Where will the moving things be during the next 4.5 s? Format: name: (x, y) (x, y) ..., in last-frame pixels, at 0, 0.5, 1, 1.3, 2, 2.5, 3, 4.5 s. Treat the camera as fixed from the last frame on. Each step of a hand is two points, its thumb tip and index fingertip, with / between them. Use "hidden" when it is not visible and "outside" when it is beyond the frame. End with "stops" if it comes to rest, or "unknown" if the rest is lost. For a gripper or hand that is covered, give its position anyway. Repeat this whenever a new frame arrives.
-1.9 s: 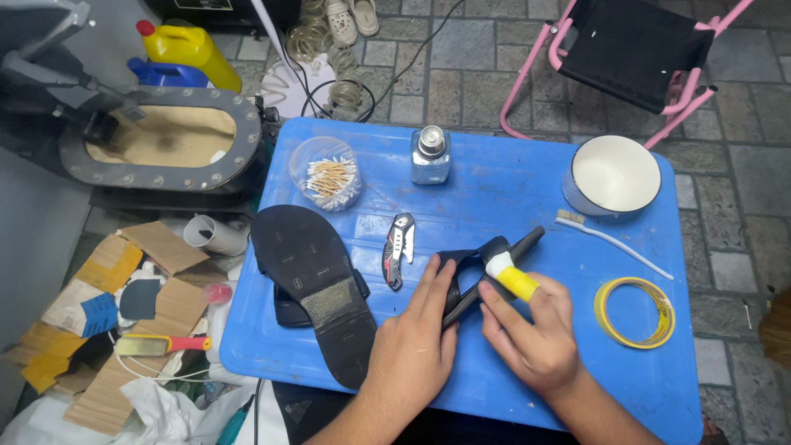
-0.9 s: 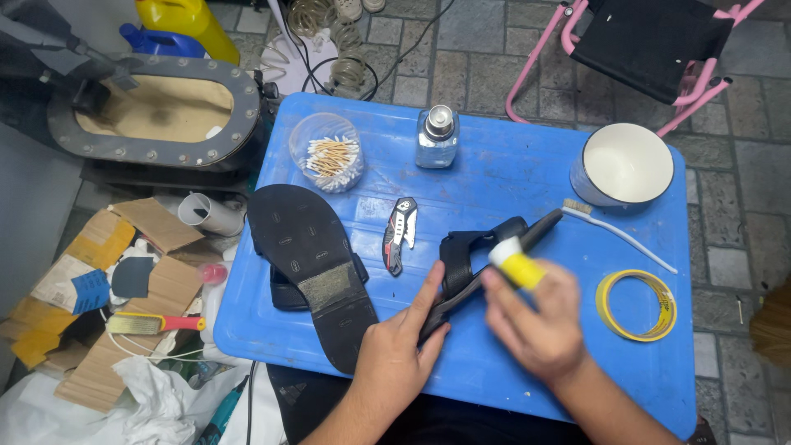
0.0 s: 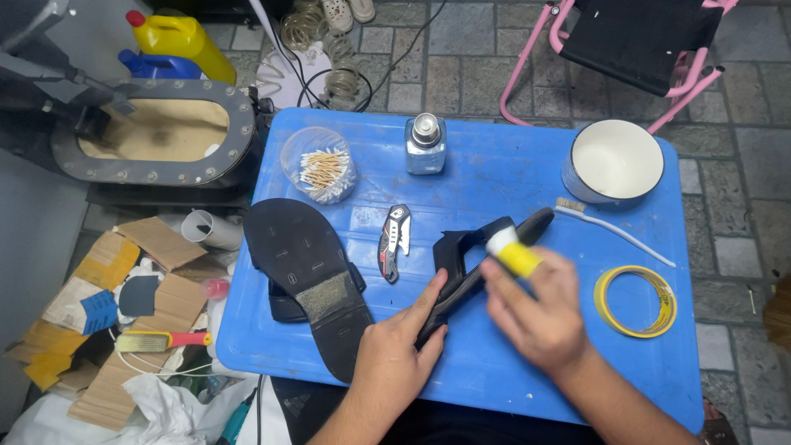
right hand: (499, 279)/(493, 256) (514, 267)/(512, 241) (492, 287)/(489, 265) (493, 285)/(489, 259) (523, 260)/(522, 236) (531, 258)/(531, 233) (524, 266)/(521, 241) (540, 245)/(543, 219)

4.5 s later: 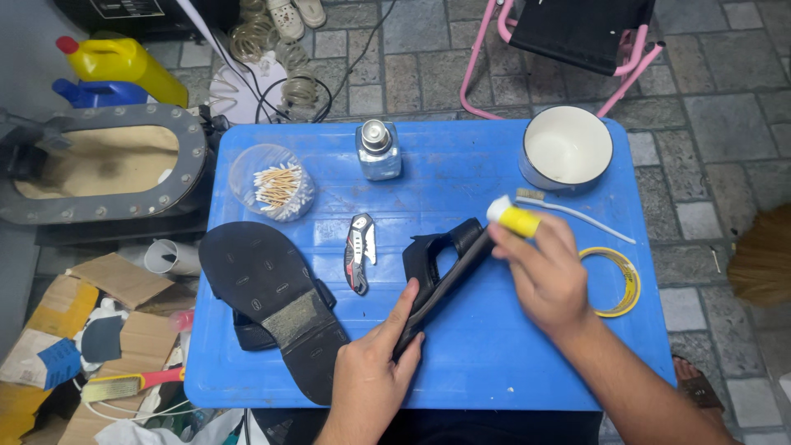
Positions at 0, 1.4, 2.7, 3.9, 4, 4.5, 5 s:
left hand: (422, 338)/(410, 279) (427, 331)/(410, 308) (426, 329)/(415, 300) (424, 331)/(417, 272) stops
right hand: (497, 243)/(495, 218) (444, 315)/(437, 297) (445, 309)/(436, 295) (445, 309)/(438, 297) (458, 293)/(450, 282) (444, 304)/(434, 293) (453, 290)/(444, 278)

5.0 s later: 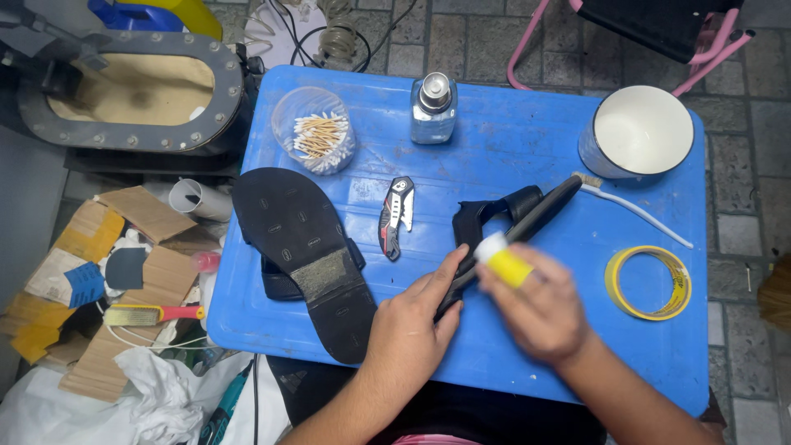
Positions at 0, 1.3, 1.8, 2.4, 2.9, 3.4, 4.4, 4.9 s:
black slide sandal: (494, 240) (496, 249) (495, 250) (499, 249) (506, 250) (511, 250) (515, 255) (515, 258)
small dark sandpaper piece: hidden (541, 240) hidden hidden hidden (603, 220) (639, 213) (637, 210)
left hand: (461, 308)/(463, 244) (470, 297)/(482, 229) (470, 298)/(486, 236) (469, 298)/(487, 235) (473, 300)/(496, 242) (474, 301)/(502, 242) (487, 308)/(499, 239) (484, 313)/(477, 235)
right hand: (497, 267)/(494, 253) (520, 261)/(524, 237) (531, 249)/(536, 228) (563, 226)/(577, 200) (574, 228)/(569, 208) (592, 221)/(588, 207) (634, 216)/(639, 204) (636, 213)/(640, 209)

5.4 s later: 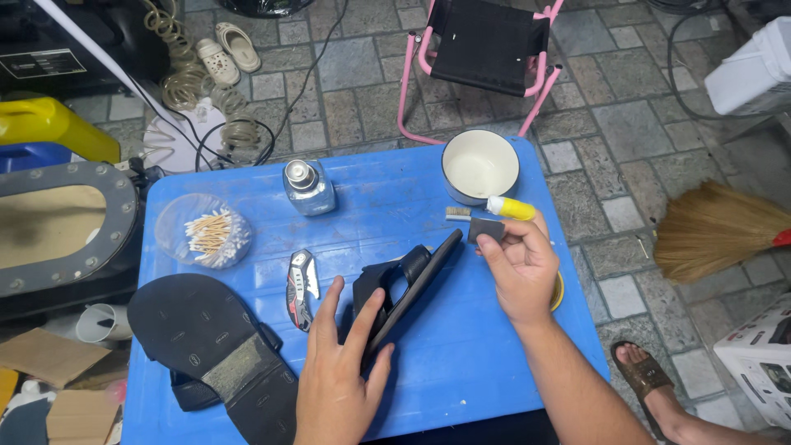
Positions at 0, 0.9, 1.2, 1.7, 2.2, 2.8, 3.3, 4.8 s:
small dark sandpaper piece: (486, 230) (492, 242) (484, 242) (482, 245) (472, 242) (470, 245) stops
right hand: (482, 239)/(492, 226) (488, 245)/(493, 234) (480, 246)/(485, 234) (477, 249)/(482, 236) (471, 250)/(482, 233) (462, 255)/(463, 240) (459, 264)/(465, 233) (452, 259)/(451, 226)

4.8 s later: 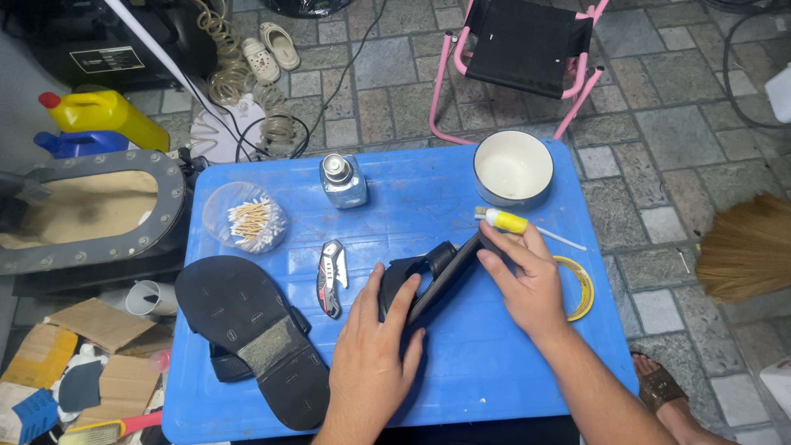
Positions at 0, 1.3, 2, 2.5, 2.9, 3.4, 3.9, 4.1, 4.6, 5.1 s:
small dark sandpaper piece: (494, 245) (489, 244) (494, 240) (485, 248) (492, 238) (473, 264) (462, 275) (481, 251) (475, 252) (463, 275)
left hand: (422, 336)/(413, 274) (412, 334)/(416, 277) (411, 337)/(417, 274) (412, 333)/(417, 275) (413, 336)/(418, 257) (414, 332)/(431, 253) (410, 334)/(426, 251) stops
right hand: (481, 258)/(482, 225) (494, 251)/(487, 230) (506, 254)/(485, 228) (502, 259)/(481, 230) (503, 246)/(485, 224) (499, 263)/(475, 238) (492, 277)/(465, 246) (497, 268)/(472, 239) (491, 273)/(465, 244) (491, 275)/(464, 249)

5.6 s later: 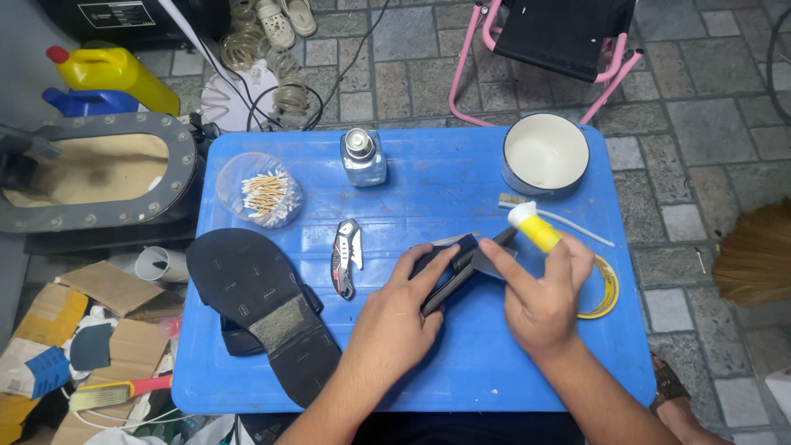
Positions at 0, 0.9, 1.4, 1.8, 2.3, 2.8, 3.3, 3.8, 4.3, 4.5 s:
small dark sandpaper piece: (488, 262) (493, 263) (516, 240) (514, 241) (493, 256) (493, 262) (501, 250) (484, 274) (483, 273) (500, 256)
right hand: (526, 263)/(496, 235) (528, 264)/(501, 238) (532, 259)/(508, 231) (531, 257)/(506, 230) (520, 267)/(496, 237) (517, 268)/(495, 240) (519, 265)/(503, 233) (512, 278)/(486, 249) (515, 280)/(490, 251) (523, 273)/(498, 244)

